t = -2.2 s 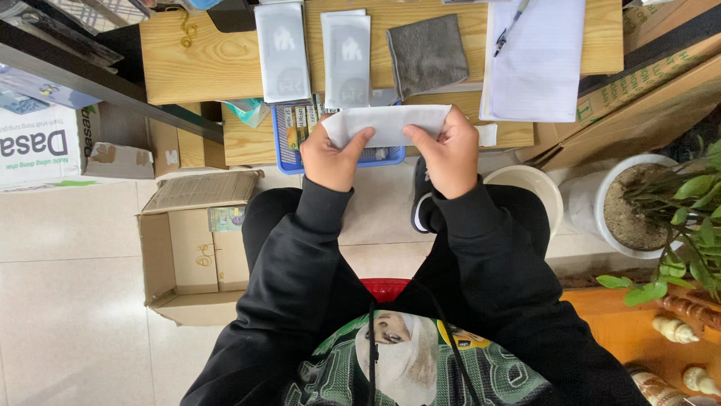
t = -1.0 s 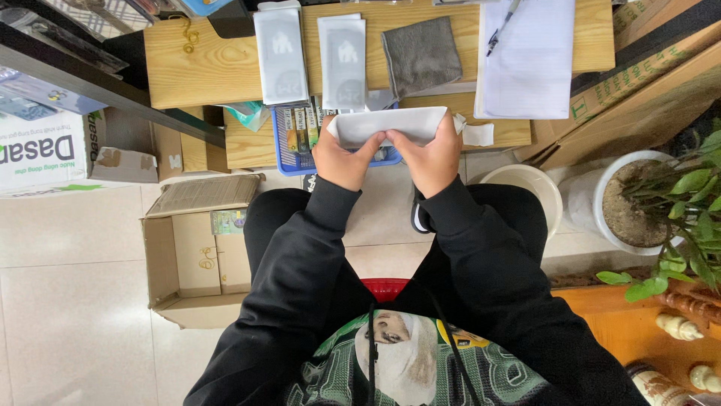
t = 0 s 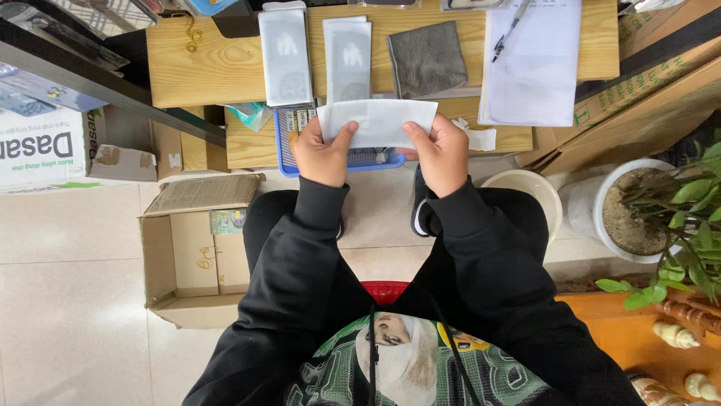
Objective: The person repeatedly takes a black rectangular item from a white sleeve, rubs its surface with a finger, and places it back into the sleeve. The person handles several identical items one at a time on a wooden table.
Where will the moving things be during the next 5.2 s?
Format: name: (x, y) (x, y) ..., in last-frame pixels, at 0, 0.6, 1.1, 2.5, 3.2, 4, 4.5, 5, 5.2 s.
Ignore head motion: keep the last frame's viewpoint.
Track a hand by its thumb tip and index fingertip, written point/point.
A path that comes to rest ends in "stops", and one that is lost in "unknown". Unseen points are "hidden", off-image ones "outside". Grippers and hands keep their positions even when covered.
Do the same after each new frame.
white translucent sleeve: (377, 122) (317, 77) (285, 54) stops
white translucent sleeve: (349, 64) (349, 64) (349, 64) (349, 64) (390, 102) (370, 136) (376, 140) (423, 198) (425, 200)
black screen protector with gorilla print: hidden hidden hidden hidden hidden hidden (373, 87) (433, 141) (441, 138)
left hand: (357, 127)/(344, 123) (311, 110)/(303, 97) (272, 79)/(266, 64) (332, 106)/(331, 127) (386, 154)/(382, 153) (338, 117)/(402, 128) (358, 123)/(400, 133) (401, 172)/(454, 205) (410, 186)/(455, 208)
right hand: (407, 127)/(408, 131) (380, 148)/(374, 144) (378, 163)/(376, 163) (382, 152)/(382, 159) (398, 130)/(401, 136) (364, 179)/(373, 190) (372, 177)/(374, 176) (467, 166)/(417, 110) (477, 161)/(426, 106)

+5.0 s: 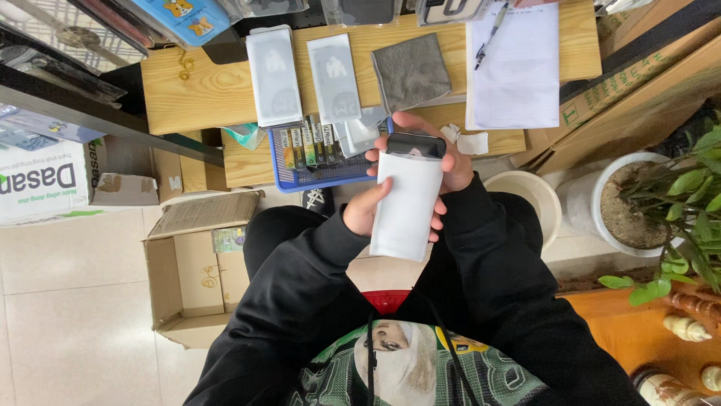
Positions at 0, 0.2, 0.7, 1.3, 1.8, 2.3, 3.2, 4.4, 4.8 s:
white translucent sleeve: (404, 206) (407, 208) (411, 215) (386, 181) (370, 172) (355, 158) (367, 171) stops
black screen protector with gorilla print: (415, 149) (423, 145) (475, 108) (385, 180) (379, 171) (359, 161) (370, 175) (374, 184) (373, 180)
left hand: (387, 181)/(443, 210) (397, 194)/(445, 213) (407, 208)/(446, 208) (357, 150)/(417, 170) (348, 143)/(407, 158) (317, 137)/(359, 127) (346, 161)/(384, 159) (363, 157)/(393, 176) (354, 153)/(381, 150)
right hand: (450, 171)/(397, 120) (460, 165)/(407, 116) (531, 89)/(499, 58) (413, 135)/(383, 114) (388, 170)/(388, 114) (368, 204)/(343, 160) (395, 187)/(367, 141) (384, 199)/(357, 152) (370, 199)/(355, 145)

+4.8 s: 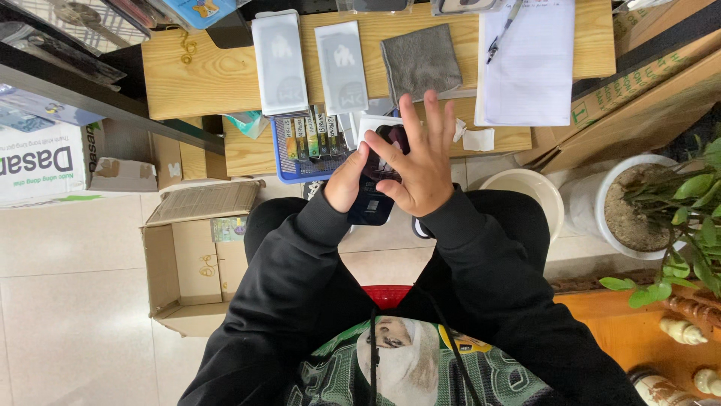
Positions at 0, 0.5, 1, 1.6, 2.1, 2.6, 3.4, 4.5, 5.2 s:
white translucent sleeve: (375, 164) (365, 157) (364, 155) (327, 138) (308, 133) (333, 135) (327, 141) (373, 170) (371, 151)
black screen protector with gorilla print: (379, 175) (371, 165) (372, 163) (331, 141) (312, 125) (337, 132) (338, 135) (387, 174) (386, 154)
left hand: (361, 146)/(388, 144) (349, 136)/(390, 137) (350, 132)/(376, 136) (291, 119)/(353, 108) (266, 111)/(300, 83) (299, 115)/(309, 88) (303, 114)/(312, 85) (398, 175)/(392, 111) (407, 187)/(375, 104)
right hand: (378, 195)/(364, 138) (395, 167)/(398, 106) (396, 167)/(398, 110) (377, 193)/(357, 150) (375, 200)/(357, 156) (358, 228)/(339, 188) (367, 236)/(341, 198) (411, 181)/(383, 140) (384, 167)/(387, 121)

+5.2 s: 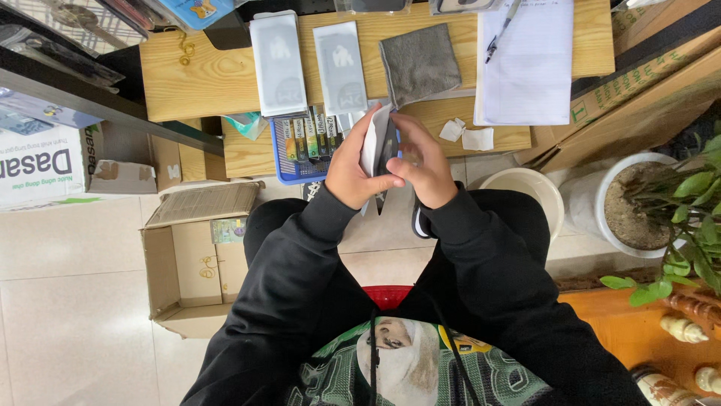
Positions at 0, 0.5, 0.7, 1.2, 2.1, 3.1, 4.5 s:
white translucent sleeve: (372, 152) (358, 140) (361, 142) (362, 143) (363, 144) (365, 144) (384, 142)
black screen protector with gorilla print: (386, 156) (431, 150) (425, 158) (422, 153) (419, 152) (415, 153) (391, 139)
left hand: (408, 189)/(375, 106) (379, 154)/(357, 109) (381, 159)/(365, 113) (383, 154)/(372, 117) (381, 149)/(373, 117) (383, 145)/(370, 120) (399, 160)/(395, 119)
right hand: (384, 169)/(388, 122) (480, 128)/(416, 103) (469, 142)/(412, 115) (467, 126)/(404, 110) (464, 113)/(388, 123) (459, 127)/(392, 127) (399, 146)/(415, 104)

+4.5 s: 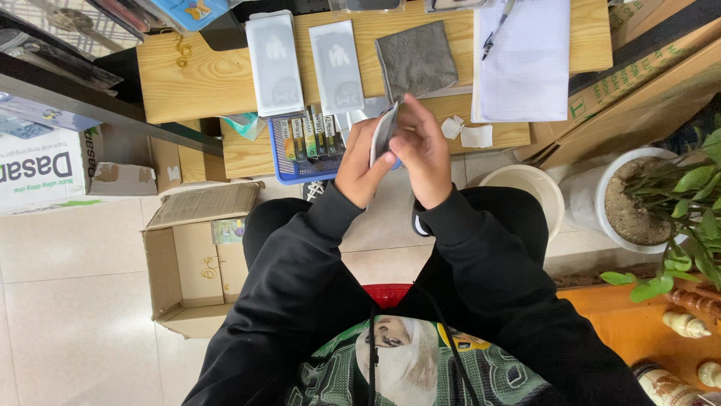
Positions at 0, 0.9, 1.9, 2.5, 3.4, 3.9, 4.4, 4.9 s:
white translucent sleeve: (379, 140) (322, 144) (382, 186) (393, 201) (389, 165) (382, 146) (383, 150) (391, 156)
black screen protector with gorilla print: (385, 138) (339, 134) (393, 184) (400, 198) (464, 145) (456, 155) (446, 154) (487, 127)
left hand: (394, 158)/(390, 117) (303, 122)/(358, 113) (375, 160)/(417, 178) (389, 174)/(410, 168) (386, 152)/(384, 170) (383, 152)/(384, 151) (381, 155)/(385, 152) (384, 164)/(384, 161)
right hand: (394, 144)/(409, 101) (345, 236)/(321, 202) (419, 171)/(396, 127) (434, 193)/(386, 146) (515, 134)/(439, 107) (494, 137)/(427, 114) (468, 139)/(423, 108) (554, 102)/(480, 67)

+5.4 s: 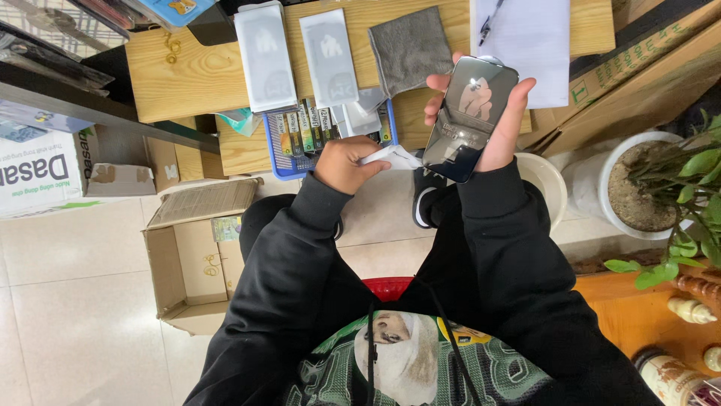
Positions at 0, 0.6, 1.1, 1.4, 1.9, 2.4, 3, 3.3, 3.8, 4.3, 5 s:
white translucent sleeve: (391, 158) (393, 175) (397, 190) (395, 206) (404, 212) (407, 204) (388, 172) (385, 160) (381, 156) (378, 155) (375, 113)
black screen protector with gorilla print: (470, 120) (465, 126) (462, 126) (463, 121) (450, 124) (441, 118) (388, 119) hidden hidden hidden hidden
left hand: (390, 167)/(382, 167) (395, 183)/(376, 185) (400, 198)/(389, 197) (408, 194)/(412, 197) (418, 202)/(423, 199) (397, 156)/(409, 170) (365, 129)/(377, 136) (388, 144)/(381, 134) (387, 145)/(379, 142) (377, 142)/(371, 138) (368, 123)/(329, 105)
right hand: (536, 90)/(455, 65) (529, 93)/(444, 73) (523, 91)/(441, 71) (526, 84)/(445, 69) (507, 86)/(431, 73) (498, 88)/(446, 56) (403, 130)/(388, 106) (391, 143)/(391, 114) (390, 145)/(388, 135) (388, 143)/(390, 119) (388, 125)/(413, 111)

